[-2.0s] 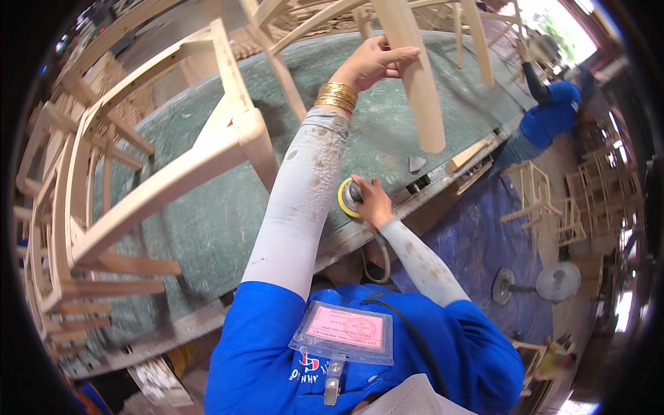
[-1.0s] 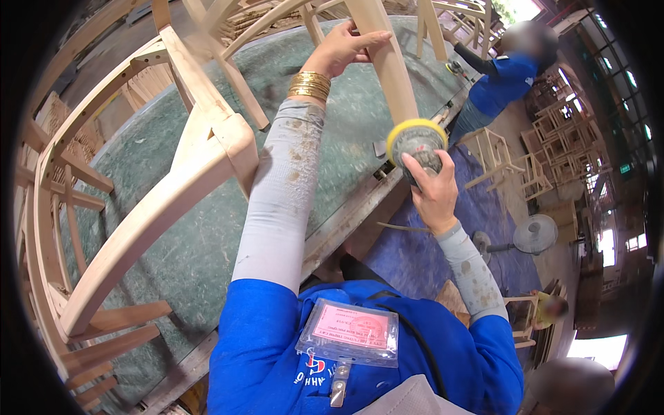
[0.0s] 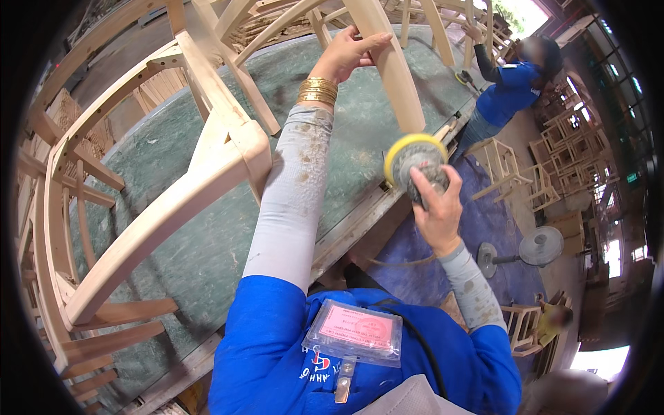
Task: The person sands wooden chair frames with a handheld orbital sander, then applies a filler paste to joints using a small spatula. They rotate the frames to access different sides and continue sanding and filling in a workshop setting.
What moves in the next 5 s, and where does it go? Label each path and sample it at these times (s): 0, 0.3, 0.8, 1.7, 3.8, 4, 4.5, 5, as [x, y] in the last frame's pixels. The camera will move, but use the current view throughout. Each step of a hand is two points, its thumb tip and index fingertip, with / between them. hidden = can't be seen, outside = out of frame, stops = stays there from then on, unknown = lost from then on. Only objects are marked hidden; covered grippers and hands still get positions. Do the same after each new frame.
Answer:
orbital sander with yellow pad: [417, 165] [421, 146] [395, 202] [330, 198] stops
light wooden chair frame: [332, 19] [333, 21] [331, 17] [387, 10] [349, 12] [350, 11] [370, 28] [368, 30]
left hand: [390, 38]/[375, 30] [394, 40]/[381, 33] [388, 37]/[374, 30] [365, 45]/[358, 42] [259, 18]/[241, 24] [254, 24]/[238, 27] [271, 106]/[257, 103] [360, 113]/[339, 106]
right hand: [423, 200]/[413, 170] [427, 179]/[409, 153] [401, 227]/[398, 193] [452, 66]/[452, 67] [427, 112]/[425, 90] [424, 115]/[427, 93] [420, 126]/[425, 114] [410, 83]/[412, 81]

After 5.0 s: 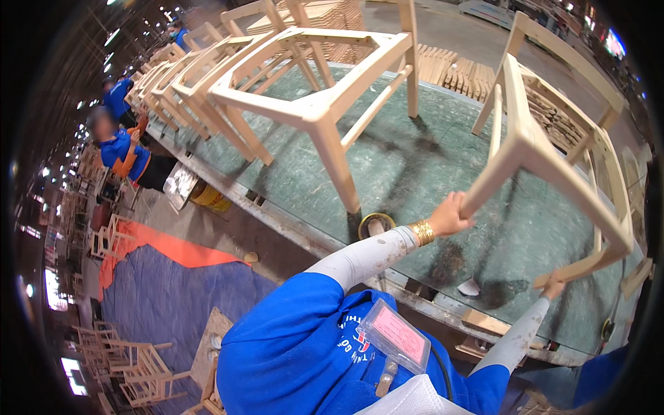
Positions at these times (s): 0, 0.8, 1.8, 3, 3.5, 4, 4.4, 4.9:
light wooden chair frame: [555, 166] [558, 183] stops
light wooden chair frame: [322, 83] [321, 89] [325, 73] [349, 60] [361, 47] [366, 51] [404, 60] [363, 75]
left hand: [471, 221]/[465, 197] [317, 171]/[319, 147] [349, 195]/[348, 179] [196, 112]/[206, 105] [222, 80]/[230, 76] [204, 72]/[215, 70] [197, 82]/[212, 82] [211, 138]/[214, 134]
right hand: [555, 265]/[560, 268] [411, 133]/[409, 129] [402, 98]/[396, 105] [323, 104]/[326, 101] [312, 94]/[316, 92] [318, 96]/[320, 87] [412, 137]/[446, 125] [415, 135]/[436, 136]

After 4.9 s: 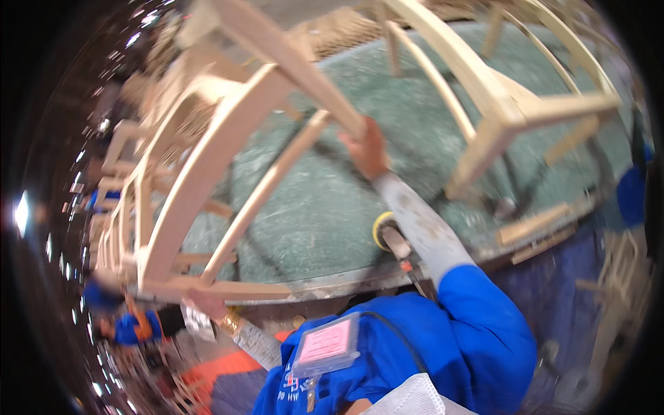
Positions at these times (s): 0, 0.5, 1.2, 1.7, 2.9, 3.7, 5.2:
orbital sander with yellow pad: [390, 233] [390, 233] [413, 224] [418, 221] [347, 206] stops
light wooden chair frame: [228, 166] [269, 122] stops
pair of filler cups: hidden hidden outside outside outside [549, 205] [499, 224]
small white applicator bottle: hidden hidden hidden hidden hidden [564, 191] [514, 197]
left hand: [185, 287]/[185, 277] [269, 291]/[259, 292] [403, 245]/[396, 235] [424, 221]/[432, 204] [469, 394]/[514, 371] [561, 218]/[550, 174] [524, 239]/[494, 196]
right hand: [336, 134]/[354, 118] [326, 192]/[338, 191] [382, 350]/[388, 347] [337, 409]/[332, 406] outside [574, 200]/[574, 193] [550, 121]/[550, 92]

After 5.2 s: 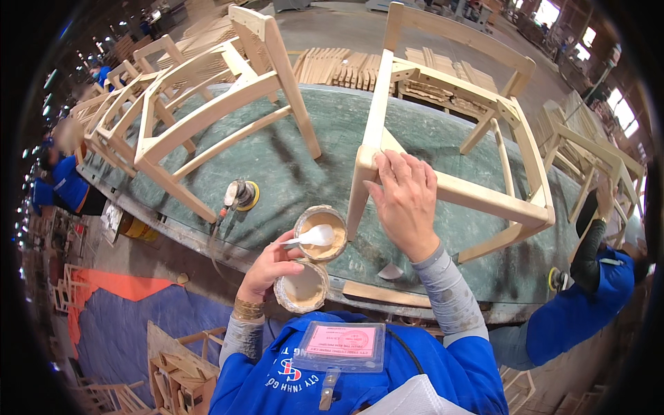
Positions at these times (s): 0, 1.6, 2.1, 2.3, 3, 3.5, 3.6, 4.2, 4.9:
pair of filler cups: [310, 259] [323, 254] [312, 252] [301, 253] [290, 253] [261, 236] [263, 230] [299, 253] [305, 256]
small white applicator bottle: [316, 237] [336, 234] [319, 230] [310, 231] [298, 232] [263, 215] [267, 210] [311, 239] [443, 164]
left hand: [301, 270]/[304, 228] [318, 262]/[317, 217] [297, 258]/[303, 218] [287, 260]/[293, 220] [277, 263]/[284, 224] [245, 245]/[244, 214] [250, 239]/[248, 207] [291, 262]/[299, 219] [297, 269]/[307, 227]
right hand: [376, 187]/[384, 159] [356, 222]/[358, 220] [393, 176]/[394, 157] [380, 186]/[386, 159] [343, 188]/[380, 146] [324, 252]/[329, 214] [361, 170]/[380, 141] [327, 245]/[315, 232] [439, 163]/[436, 170]

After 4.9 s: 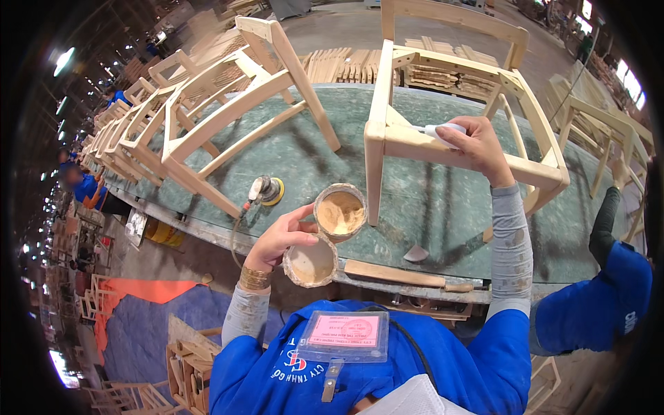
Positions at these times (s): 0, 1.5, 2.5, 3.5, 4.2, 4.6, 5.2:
pair of filler cups: [326, 236] [319, 233] [318, 229] [314, 227] [314, 231] [313, 232] [324, 236]
small white applicator bottle: [444, 131] [436, 132] [436, 133] [439, 139] [438, 138] [438, 138] [426, 190]
left hand: [315, 241]/[325, 204] [308, 238]/[318, 204] [305, 233]/[317, 201] [302, 232]/[316, 197] [299, 237]/[315, 202] [300, 236]/[316, 203] [315, 239]/[329, 207]
right hand: [439, 129]/[440, 137] [430, 131]/[433, 138] [430, 131]/[432, 138] [430, 138]/[434, 146] [428, 137]/[430, 143] [427, 137]/[429, 143] [423, 199]/[418, 191]

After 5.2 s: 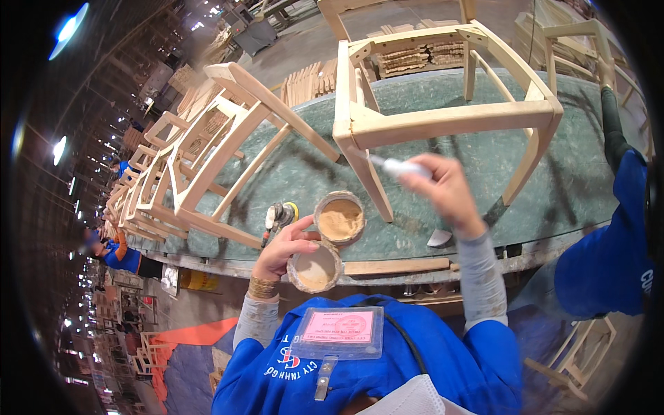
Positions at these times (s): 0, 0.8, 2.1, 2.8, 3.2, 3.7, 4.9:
pair of filler cups: [327, 243] [346, 248] [314, 225] [287, 217] [284, 206] [277, 192] [226, 275]
small white applicator bottle: [405, 169] [360, 223] [318, 200] [286, 191] [280, 180] [274, 171] [219, 261]
left hand: [316, 247]/[327, 214] [335, 252]/[346, 216] [298, 230]/[312, 206] [267, 220]/[279, 200] [264, 207]/[277, 188] [260, 190]/[272, 187] [219, 279]/[221, 268]
right hand: [402, 179]/[398, 173] [372, 208]/[372, 208] [377, 134]/[360, 115] [362, 168]/[349, 141] [357, 182]/[348, 159] [348, 182]/[355, 154] [296, 209]/[297, 207]

